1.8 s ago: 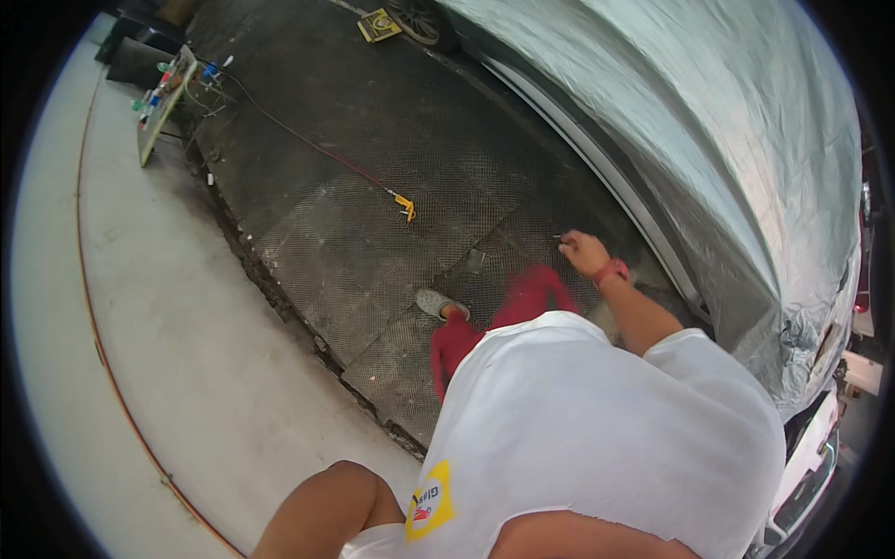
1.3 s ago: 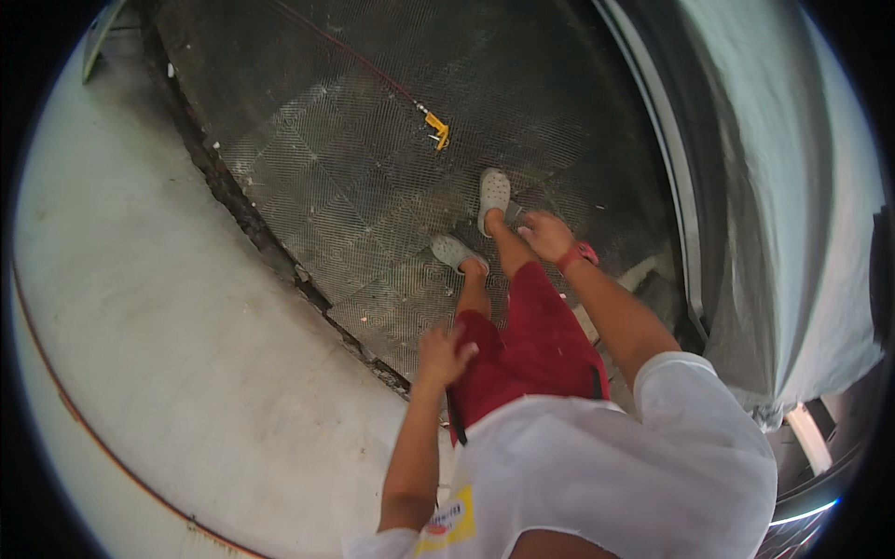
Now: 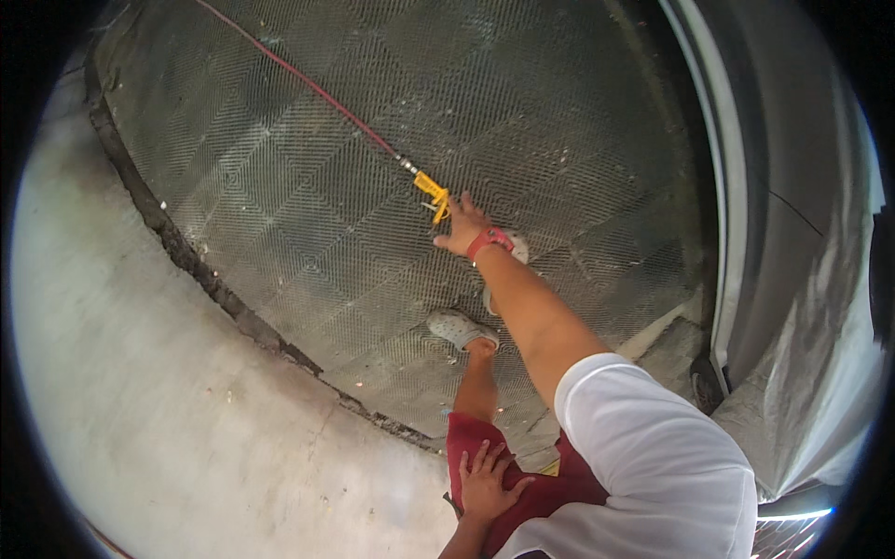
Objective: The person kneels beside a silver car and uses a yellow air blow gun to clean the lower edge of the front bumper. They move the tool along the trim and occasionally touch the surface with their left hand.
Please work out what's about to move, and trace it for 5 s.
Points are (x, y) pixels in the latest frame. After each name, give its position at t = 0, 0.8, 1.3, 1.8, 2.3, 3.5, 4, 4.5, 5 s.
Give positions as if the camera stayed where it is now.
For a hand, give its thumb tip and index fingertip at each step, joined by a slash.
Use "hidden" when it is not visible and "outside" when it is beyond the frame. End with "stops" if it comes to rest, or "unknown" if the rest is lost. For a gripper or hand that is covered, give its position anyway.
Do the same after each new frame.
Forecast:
yellow air blow gun: (434, 194) (498, 222) (738, 228) (731, 236) (731, 184) (727, 171) (728, 129) (714, 83) (722, 112)
red air hose: (301, 77) (306, 49) outside hidden outside outside outside outside outside
left hand: (536, 479)/(516, 457) (523, 435)/(507, 413) (690, 230)/(684, 213) (520, 371)/(530, 327) (584, 474)/(560, 451) (702, 157)/(697, 162) (689, 93)/(716, 84) outside (677, 100)/(674, 90)
right hand: (436, 240)/(454, 198) (515, 252)/(505, 243) (730, 287)/(757, 263) (753, 251)/(727, 225) (750, 197)/(723, 170) (740, 185)/(722, 163) (741, 138)/(716, 119) (727, 86)/(696, 74) (732, 113)/(706, 99)

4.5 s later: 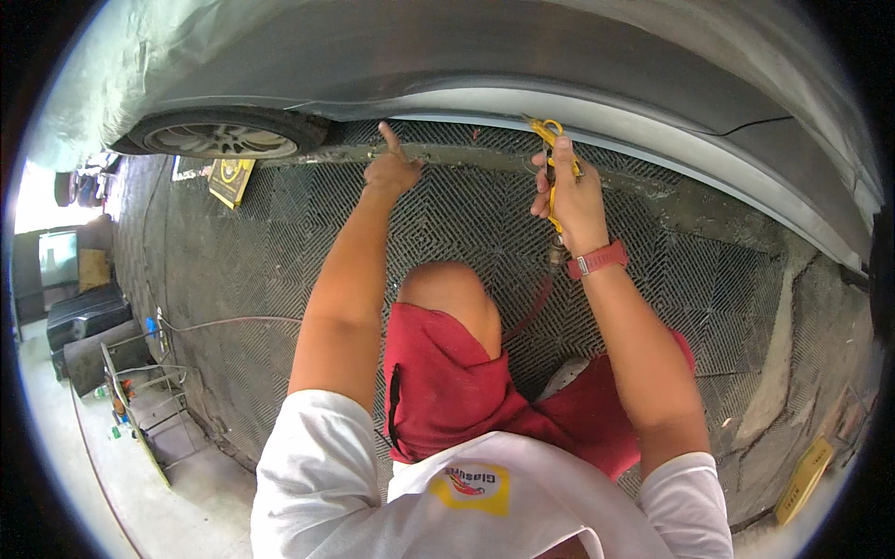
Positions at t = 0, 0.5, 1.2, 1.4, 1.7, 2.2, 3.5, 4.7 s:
yellow air blow gun: (554, 157) (602, 159) (651, 167) (676, 182) (736, 202) (789, 244) (663, 187) (674, 193)
red air hose: (266, 319) (317, 325) (546, 311) (554, 308) (620, 261) (647, 259) (552, 373) (548, 364)
left hand: (425, 156)/(378, 124) (557, 224)/(550, 203) (620, 240)/(618, 228) (618, 241)/(613, 233) (625, 253)/(618, 241) (628, 260)/(622, 245) (624, 272)/(617, 247) (615, 278)/(612, 248)
right hand: (563, 138)/(537, 167) (610, 140)/(581, 159) (648, 163)/(624, 170) (673, 173)/(658, 187) (738, 188)/(719, 193) (792, 231)/(772, 223) (659, 171)/(639, 191) (669, 178)/(647, 196)

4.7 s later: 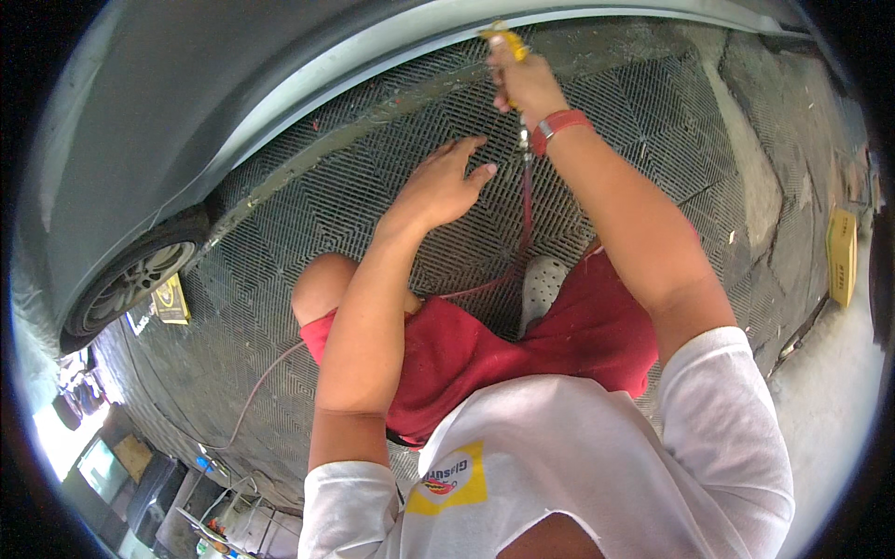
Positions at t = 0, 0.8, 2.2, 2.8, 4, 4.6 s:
yellow air blow gun: (513, 49) (619, 32) (528, 23) (537, 23) (444, 61) (450, 49)
red air hose: (489, 285) (469, 223) (473, 251) (473, 264) (470, 286) (486, 281)
left hand: (495, 166)/(480, 139) (496, 172)/(483, 139) (493, 171)/(478, 139) (493, 174)/(483, 138) (477, 179)/(469, 157) (478, 181)/(466, 154)
right hand: (494, 38)/(490, 69) (615, 18)/(594, 31) (513, 6)/(501, 33) (522, 7)/(507, 31) (418, 50)/(419, 81) (430, 43)/(432, 76)

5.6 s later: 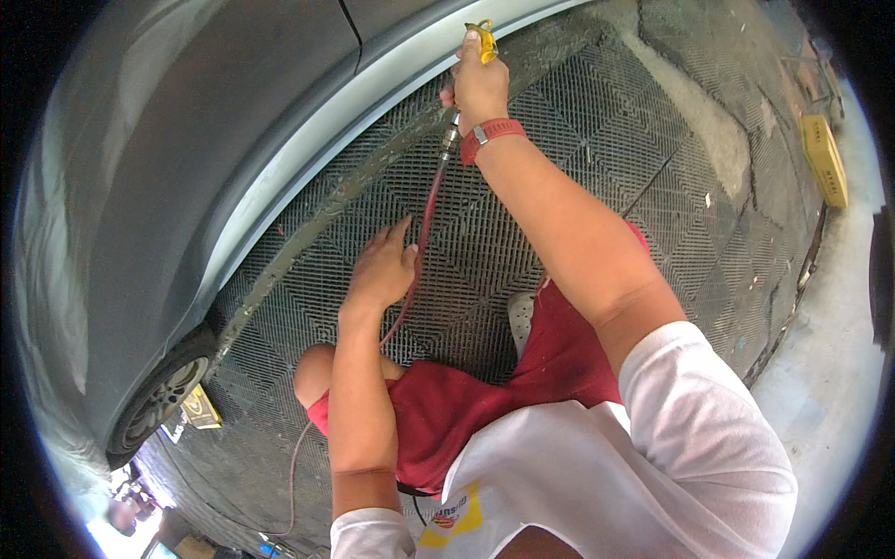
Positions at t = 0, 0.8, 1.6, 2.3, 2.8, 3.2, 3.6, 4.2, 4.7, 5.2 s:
yellow air blow gun: (485, 46) (364, 145) (395, 107) (331, 183) (337, 165) (375, 136) (382, 134) (401, 134) (407, 137) (420, 134)
red air hose: (415, 286) (463, 328) (438, 333) (424, 366) (409, 372) (445, 324) (435, 354) (456, 345) (448, 344) (456, 334)
left hand: (416, 247)/(406, 216) (410, 247)/(396, 217) (413, 237)/(394, 205) (340, 177)/(301, 141) (273, 240)/(220, 253) (399, 141)/(354, 110) (306, 207)/(247, 216) (375, 176)/(339, 129) (358, 219)/(300, 214) (371, 157)/(306, 172)
right hand: (472, 33)/(456, 56) (344, 148)/(354, 174) (374, 100)/(378, 129) (315, 149)/(334, 199) (326, 130)/(339, 179) (379, 93)/(370, 148) (384, 96)/(378, 148) (409, 96)/(396, 148) (412, 95)/(396, 145) (428, 90)/(409, 141)

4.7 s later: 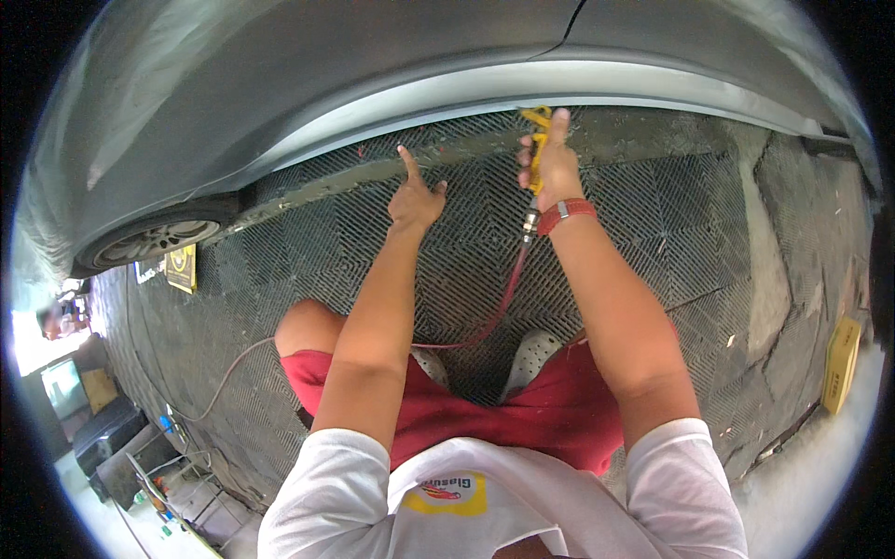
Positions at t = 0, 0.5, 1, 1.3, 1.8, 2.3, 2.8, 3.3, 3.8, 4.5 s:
yellow air blow gun: (540, 143) (555, 148) (596, 152) (545, 152) (493, 148) (434, 148) (503, 122) (422, 128) (320, 155) (239, 198)
red air hose: (468, 341) (484, 337) (527, 297) (482, 345) (434, 364) (413, 354) (270, 332) (261, 332) (243, 337) (209, 357)
left hand: (444, 184)/(395, 147) (489, 138)/(424, 114) (564, 161)/(572, 109) (489, 158)/(492, 105) (337, 192)/(306, 174) (426, 274)/(404, 233) (449, 255)/(437, 213) (397, 192)/(372, 163) (297, 161)/(304, 153) (232, 187)/(235, 181)
right hand: (566, 111)/(525, 144) (584, 117)/(540, 147) (630, 130)/(581, 149) (571, 120)/(529, 156) (511, 112)/(479, 154) (442, 115)/(429, 159) (525, 89)/(493, 122) (422, 98)/(422, 133) (310, 143)/(336, 170) (219, 185)/(253, 204)

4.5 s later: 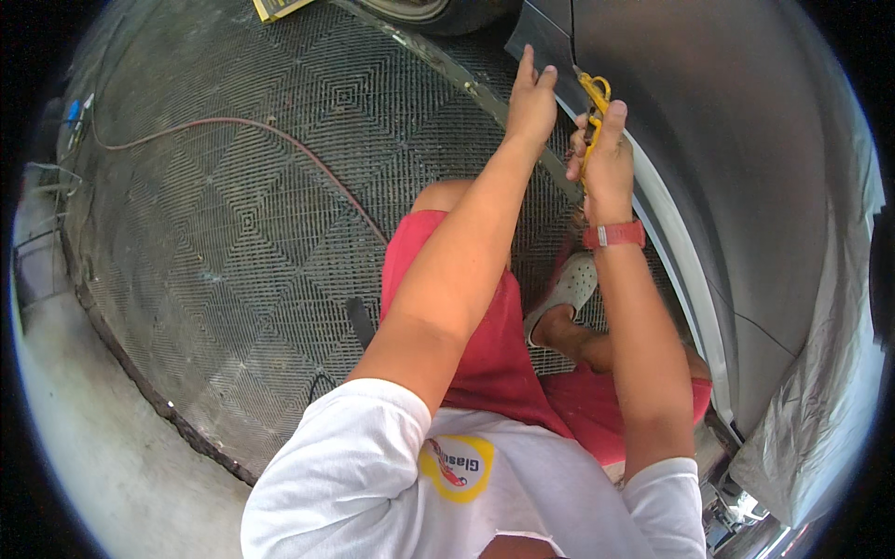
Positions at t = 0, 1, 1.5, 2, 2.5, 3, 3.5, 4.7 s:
yellow air blow gun: (594, 120) (646, 214) (629, 208) (623, 208) (626, 211) (637, 212) (629, 200) (619, 176)
red air hose: (273, 131) (295, 110) (230, 116) (178, 119) (178, 123) (193, 108) (172, 136) (196, 120)
left hand: (552, 67)/(530, 50) (493, 36)/(496, 55) (583, 120)/(588, 134) (545, 55)/(555, 67) (499, 30)/(504, 47) (613, 181)/(614, 140) (564, 165)/(603, 137) (582, 243)/(584, 236)
right hand: (622, 104)/(576, 127) (690, 195)/(628, 210) (661, 190)/(612, 209) (655, 189)/(608, 208) (659, 195)/(613, 210) (672, 193)/(632, 195) (655, 181)/(617, 194) (648, 163)/(613, 168)

